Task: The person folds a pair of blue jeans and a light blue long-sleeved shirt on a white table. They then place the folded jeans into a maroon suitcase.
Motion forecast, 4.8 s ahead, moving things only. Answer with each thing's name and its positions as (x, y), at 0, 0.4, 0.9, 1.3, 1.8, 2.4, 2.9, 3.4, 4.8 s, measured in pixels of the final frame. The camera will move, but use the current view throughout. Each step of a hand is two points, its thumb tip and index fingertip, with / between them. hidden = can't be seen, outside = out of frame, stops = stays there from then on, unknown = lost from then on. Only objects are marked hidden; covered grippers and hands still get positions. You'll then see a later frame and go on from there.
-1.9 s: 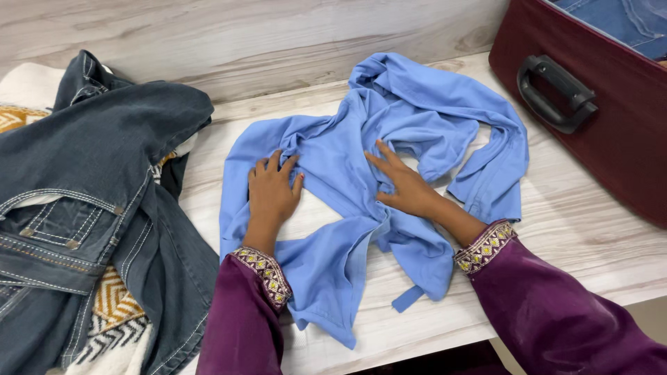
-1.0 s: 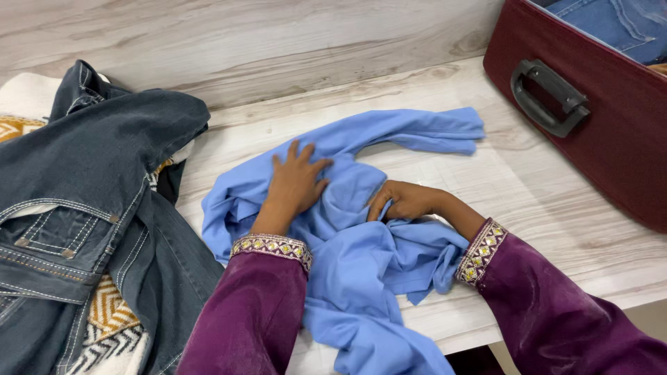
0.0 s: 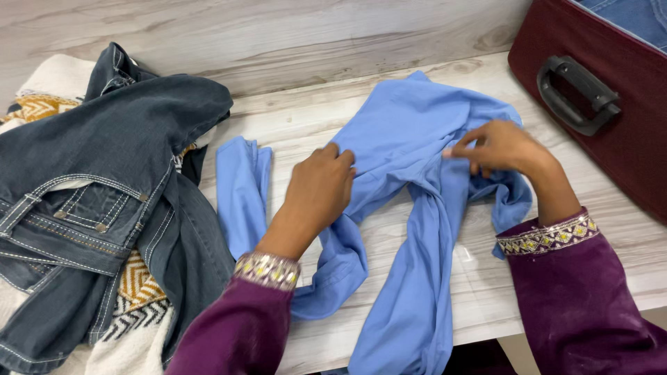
light blue drawstring pants: (401, 161) (374, 155) (328, 161) (326, 164) (357, 158) (387, 192) (394, 203) (395, 203) (380, 254)
left hand: (355, 175)/(348, 168) (326, 162)/(310, 143) (267, 167)/(255, 156) (322, 258)/(301, 219) (362, 275)/(359, 258) (402, 246)/(390, 230) (379, 200)/(364, 167) (384, 212)/(372, 175) (375, 230)/(400, 207)
right hand: (446, 154)/(458, 146) (419, 172)/(432, 129) (348, 260)/(361, 229) (375, 189)/(365, 175) (463, 142)/(474, 143) (442, 143)/(462, 145) (478, 131)/(471, 132) (471, 136)/(480, 130) (424, 160)/(406, 132)

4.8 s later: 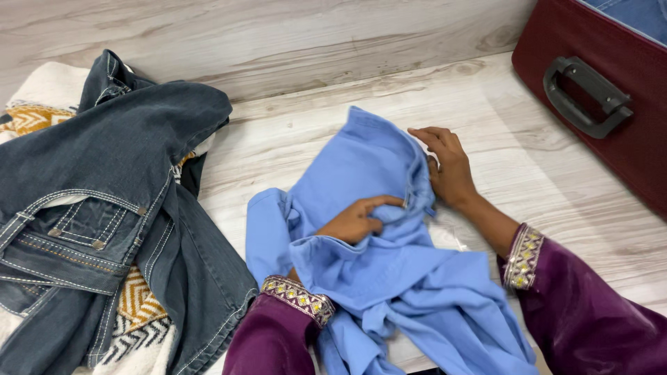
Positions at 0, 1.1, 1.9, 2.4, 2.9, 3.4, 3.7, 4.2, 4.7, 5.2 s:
light blue drawstring pants: (386, 255) (456, 147) (379, 178) (377, 129) (391, 129) (389, 132) (379, 163) (364, 156) (350, 149) (383, 130)
left hand: (380, 230)/(405, 207) (281, 47)/(288, 10) (356, 174)/(341, 145) (334, 164)/(306, 139) (323, 171)/(301, 145) (314, 170)/(293, 147) (313, 175)/(289, 151) (308, 181)/(281, 156) (306, 182)/(280, 156) (326, 177)/(305, 150)
right hand: (429, 159)/(411, 131) outside (412, 283)/(385, 229) (442, 86)/(432, 68) (454, 223)/(430, 196) (537, 111)/(547, 101) (383, 109)/(370, 77) (480, 90)/(477, 89) (389, 204)/(358, 181) (487, 122)/(482, 110)

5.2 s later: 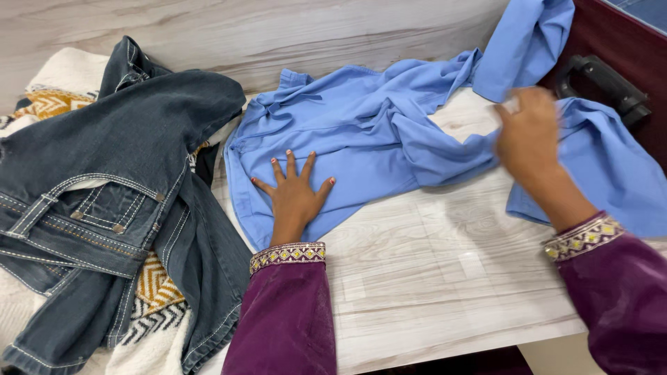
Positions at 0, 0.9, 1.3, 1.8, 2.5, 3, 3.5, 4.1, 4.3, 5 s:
light blue drawstring pants: (391, 135) (406, 138) (413, 150) (415, 186) (411, 191) (413, 166) (411, 167) (411, 169) (413, 173) (391, 109)
left hand: (333, 182)/(311, 153) (331, 209)/(313, 178) (348, 250)/(326, 202) (280, 331)/(294, 290) (249, 276)/(263, 255) (302, 190)/(276, 158) (297, 191)/(288, 169) (277, 216)/(276, 205) (280, 265)/(271, 227) (193, 90)/(166, 71)
right hand: (497, 130)/(492, 118) (420, 169)/(415, 141) (452, 207)/(442, 165) (544, 271)/(506, 236) (552, 191)/(542, 166) (454, 131)/(454, 121) (463, 132)/(470, 123) (474, 194)/(460, 177) (503, 245)/(475, 196) (507, 18)/outside

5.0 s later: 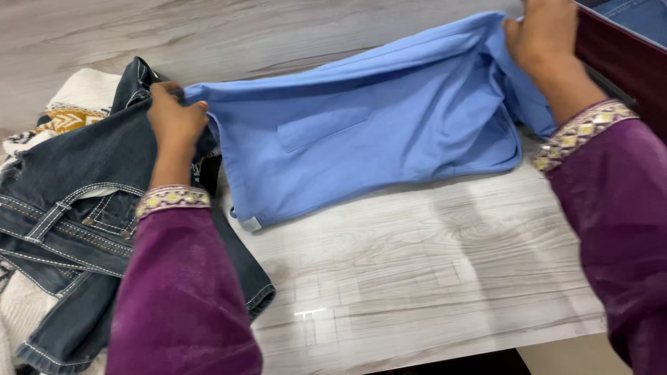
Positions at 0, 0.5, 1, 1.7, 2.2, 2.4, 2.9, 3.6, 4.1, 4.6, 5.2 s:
light blue drawstring pants: (396, 120) (412, 141) (415, 148) (415, 160) (408, 155) (397, 164) (385, 173) (364, 177) (346, 184) (337, 187) (348, 176)
left hand: (206, 105)/(181, 88) (313, 179)/(296, 159) (292, 220)/(280, 196) (237, 228)/(249, 202) (273, 198)/(217, 193) (280, 193)/(228, 205) (295, 174)/(292, 171) (317, 198)/(266, 157) (351, 216)/(345, 206) (308, 229)/(282, 164) (362, 225)/(352, 194)
right hand: (508, 29)/(519, 9) (425, 157)/(429, 133) (460, 186)/(445, 170) (452, 202)/(463, 202) (409, 223)/(396, 187) (382, 239)/(371, 203) (379, 256)/(360, 221) (454, 178)/(446, 163) (407, 200)/(401, 175) (637, 83)/(637, 77) (476, 173)/(465, 154)

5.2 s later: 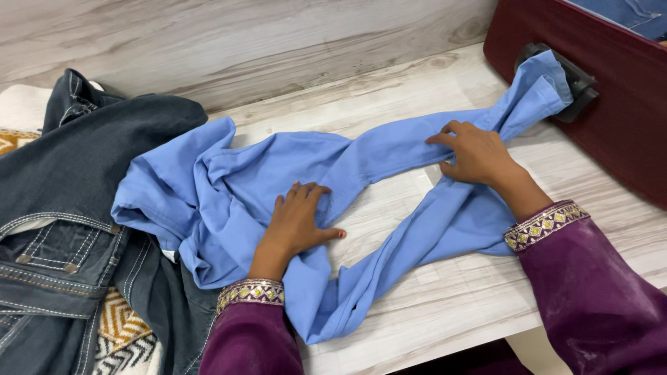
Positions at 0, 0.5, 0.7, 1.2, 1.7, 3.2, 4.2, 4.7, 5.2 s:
light blue drawstring pants: (318, 172) (310, 170) (311, 167) (287, 154) (347, 174) (366, 177) (377, 193) (383, 195) (369, 200)
left hand: (336, 221)/(323, 191) (280, 176)/(277, 173) (287, 175)/(274, 167) (263, 184)/(260, 167) (332, 197)/(320, 179) (249, 195)/(231, 176) (314, 268)/(312, 235) (220, 200)/(178, 205) (151, 171)/(139, 163)
right hand: (445, 159)/(433, 140) (423, 169)/(420, 129) (471, 118)/(459, 105) (479, 8)/outside (533, 149)/(517, 131) (466, 155)/(483, 122) (465, 156)/(465, 122) (456, 143)/(454, 122) (436, 167)/(431, 132)

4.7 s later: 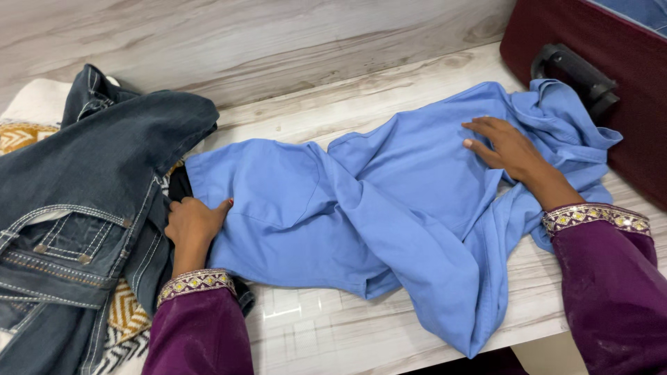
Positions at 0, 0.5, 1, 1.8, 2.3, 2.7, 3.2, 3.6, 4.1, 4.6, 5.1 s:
light blue drawstring pants: (391, 198) (376, 202) (371, 193) (367, 183) (375, 186) (377, 179) (381, 182) (381, 179) (390, 164) (385, 179) (390, 175)
left hand: (230, 200)/(190, 204) (164, 171)/(154, 163) (196, 177)/(158, 141) (246, 195)/(241, 197) (293, 214)/(270, 184) (285, 230)/(257, 177) (329, 230)/(327, 195) (314, 206)/(312, 197) (313, 209)/(313, 204) (309, 242)/(314, 212) (307, 229)/(301, 196)
right hand: (466, 145)/(465, 124) (445, 170)/(442, 134) (439, 175)/(440, 134) (445, 165)/(442, 142) (490, 229)/(473, 218) (554, 99)/(554, 89) (467, 128)/(460, 104) (472, 114)/(472, 107) (560, 62)/(553, 71) (463, 154)/(436, 124) (484, 114)/(470, 91)

